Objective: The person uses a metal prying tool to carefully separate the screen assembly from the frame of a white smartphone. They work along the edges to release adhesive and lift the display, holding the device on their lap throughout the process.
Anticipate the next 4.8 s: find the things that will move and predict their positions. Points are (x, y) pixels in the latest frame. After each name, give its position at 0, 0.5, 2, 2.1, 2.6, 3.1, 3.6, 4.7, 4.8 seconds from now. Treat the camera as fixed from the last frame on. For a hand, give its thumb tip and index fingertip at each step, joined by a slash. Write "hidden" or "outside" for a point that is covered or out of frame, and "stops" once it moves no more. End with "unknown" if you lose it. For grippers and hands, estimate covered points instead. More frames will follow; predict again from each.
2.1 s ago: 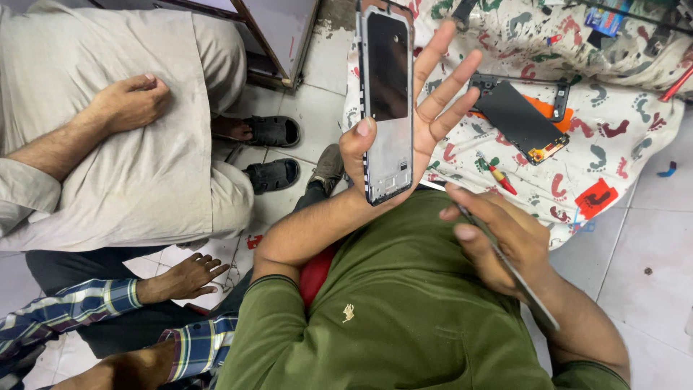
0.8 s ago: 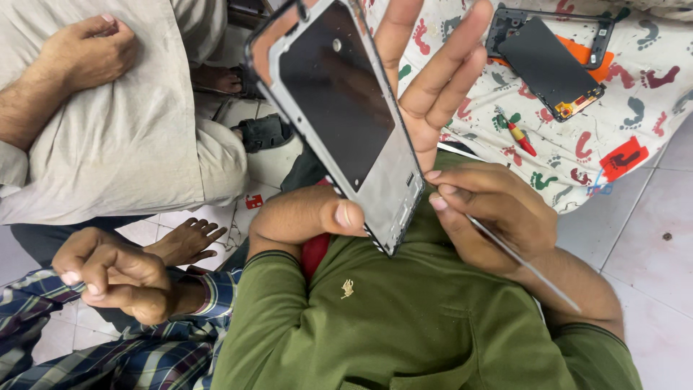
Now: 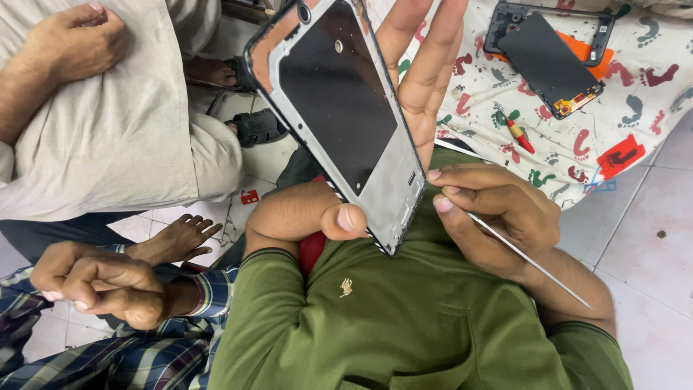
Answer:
smartphone frame without screen: (346, 121) (345, 131) (354, 168) (359, 192) (360, 228) (397, 281) (413, 272) (385, 275) (395, 288)
metal scalpel prying tool: (514, 249) (510, 239) (510, 217) (511, 216) (534, 204) (520, 198) (506, 225) (490, 228) (486, 220)
left hand: (67, 296)/(57, 302) (65, 286)/(56, 300) (356, 148)/(436, 79) (350, 146)/(446, 109) (378, 154)/(482, 165) (374, 255)/(423, 218) (388, 255)/(441, 205) (331, 250)/(419, 207) (382, 282)/(428, 213)
right hand: (442, 195)/(461, 197) (440, 191)/(458, 192) (445, 190)/(436, 176) (445, 176)/(428, 165) (444, 196)/(432, 163) (458, 193)/(447, 186) (432, 189)/(431, 175) (432, 192)/(438, 191) (435, 181)/(442, 182)

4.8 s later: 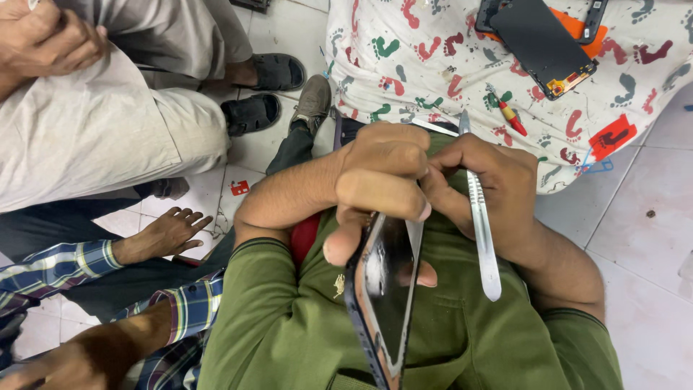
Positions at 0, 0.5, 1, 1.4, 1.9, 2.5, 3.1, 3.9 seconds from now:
smartphone frame without screen: (388, 284) (368, 283) (375, 262) (380, 258) (382, 244) (363, 217) (423, 193) (434, 222)
metal scalpel prying tool: (480, 211) (488, 237) (487, 214) (487, 211) (484, 215) (511, 203) (514, 170) (496, 181)
left hand: (374, 278)/(421, 206) (331, 267)/(404, 209) (347, 226)/(408, 187) (410, 210)/(411, 173) (415, 239)/(415, 173) (412, 162)/(399, 150) (427, 218)/(468, 44) (414, 239)/(494, 112)
right hand: (427, 172)/(435, 172) (423, 208)/(431, 200) (424, 186)/(430, 182) (430, 180)/(433, 180) (422, 189)/(434, 183) (437, 167)/(432, 160) (446, 147)/(446, 118) (451, 141)/(439, 130)

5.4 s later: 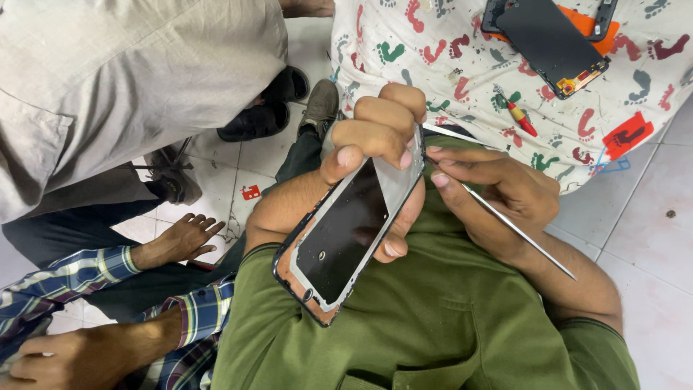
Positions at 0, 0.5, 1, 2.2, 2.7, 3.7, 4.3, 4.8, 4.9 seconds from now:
smartphone frame without screen: (355, 222) (359, 208) (363, 213) (376, 215) (373, 207) (377, 199) (353, 183) (261, 232) (259, 271)
metal scalpel prying tool: (504, 221) (480, 223) (497, 210) (503, 194) (505, 201) (523, 175) (517, 175) (619, 245) (610, 248)
left hand: (401, 262)/(346, 159) (410, 214)/(353, 136) (414, 164)/(379, 138) (400, 161)/(381, 141) (414, 150)/(386, 128) (413, 165)/(400, 101) (432, 243)/(374, 44) (290, 310)/(278, 118) (289, 347)/(289, 174)
right hand: (440, 176)/(457, 169) (431, 161)/(450, 168) (438, 164)/(449, 163) (445, 154)/(466, 155) (440, 152)/(459, 155) (448, 130)/(468, 133) (436, 129)/(455, 134) (551, 193)/(582, 190) (549, 195)/(576, 198)

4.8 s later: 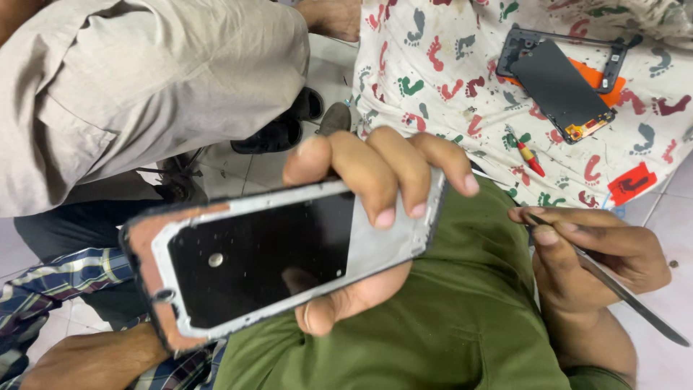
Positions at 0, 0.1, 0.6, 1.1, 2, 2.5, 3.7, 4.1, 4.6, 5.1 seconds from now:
smartphone frame without screen: (287, 255) (289, 291) (320, 271) (339, 241) (384, 256) (415, 249) (454, 111) (423, 92) (434, 118) (427, 127)
metal scalpel prying tool: (606, 282) (599, 283) (561, 316) (535, 294) (557, 259) (578, 242) (553, 203) (552, 216) (541, 256) (569, 252)
left hand: (306, 328)/(312, 155) (307, 363)/(324, 208) (329, 351)/(345, 181) (361, 314)/(353, 151) (402, 309)/(450, 155) (415, 288)/(508, 109) (424, 186)/(513, 95) (377, 106)/(498, 92) (393, 133)/(510, 85) (385, 142)/(488, 61)
right hand: (545, 228)/(573, 227) (543, 230)/(568, 234) (492, 271)/(514, 266) (471, 249)/(476, 228) (487, 201)/(504, 185) (487, 201)/(494, 181) (475, 182)/(466, 170) (493, 159)/(502, 148) (497, 175)/(508, 179) (501, 192)/(516, 184)

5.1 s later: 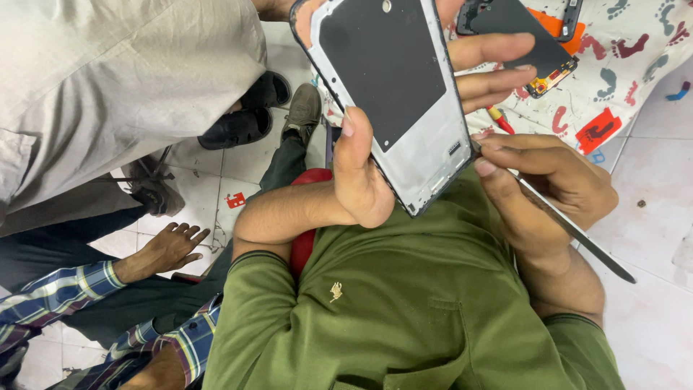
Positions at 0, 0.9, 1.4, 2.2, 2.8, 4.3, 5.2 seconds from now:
smartphone frame without screen: (392, 92) (421, 112) (417, 113) (425, 113) (449, 108) (475, 119) (499, 121)
metal scalpel prying tool: (554, 214) (510, 225) (510, 231) (513, 237) (535, 207) (553, 206) (649, 111)
left hand: (343, 111)/(455, 13) (409, 125)/(457, 20) (402, 126)/(448, 16) (427, 135)/(446, 17) (449, 122)/(474, 26) (466, 143)/(510, 53) (468, 170)/(516, 64)
right hand: (482, 158)/(497, 149) (430, 199)/(441, 179) (427, 202)/(441, 186) (422, 198)/(431, 181) (445, 175)/(457, 159) (449, 174)/(457, 160) (561, 97)/(576, 90)

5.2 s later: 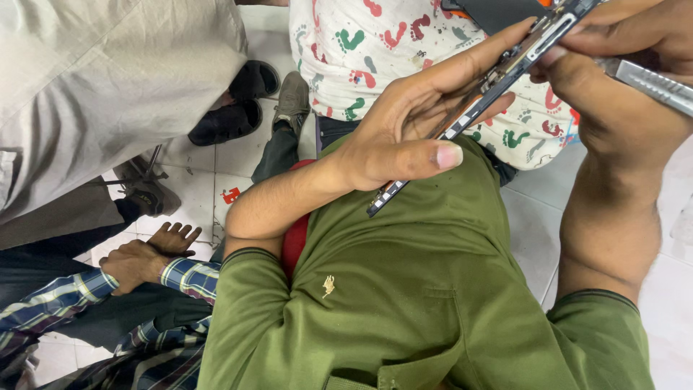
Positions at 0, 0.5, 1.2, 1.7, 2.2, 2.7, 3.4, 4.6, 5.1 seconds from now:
smartphone frame without screen: (482, 103) (480, 98) (468, 87) (460, 71) (455, 61) (453, 60) (447, 84) (458, 107) (454, 91)
metal scalpel prying tool: (644, 82) (594, 147) (614, 67) (529, 159) (604, 81) (634, 32) (489, 227) (608, 154) (612, 117)
left hand: (449, 157)/(500, 40) (452, 149)/(500, 36) (457, 112)/(494, 22) (462, 80)/outside (450, 73)/outside (441, 72)/(484, 1) (422, 106)/(484, 20) (435, 144)/(500, 51) (436, 118)/(494, 21)
right hand: (550, 72)/(566, 64) (520, 93)/(537, 97) (468, 106)/(488, 101) (443, 117)/(450, 110) (482, 61)/(486, 56) (518, 18)/(520, 13) (456, 186)/(463, 177) (558, 106)/(559, 104) (551, 78)/(552, 72)

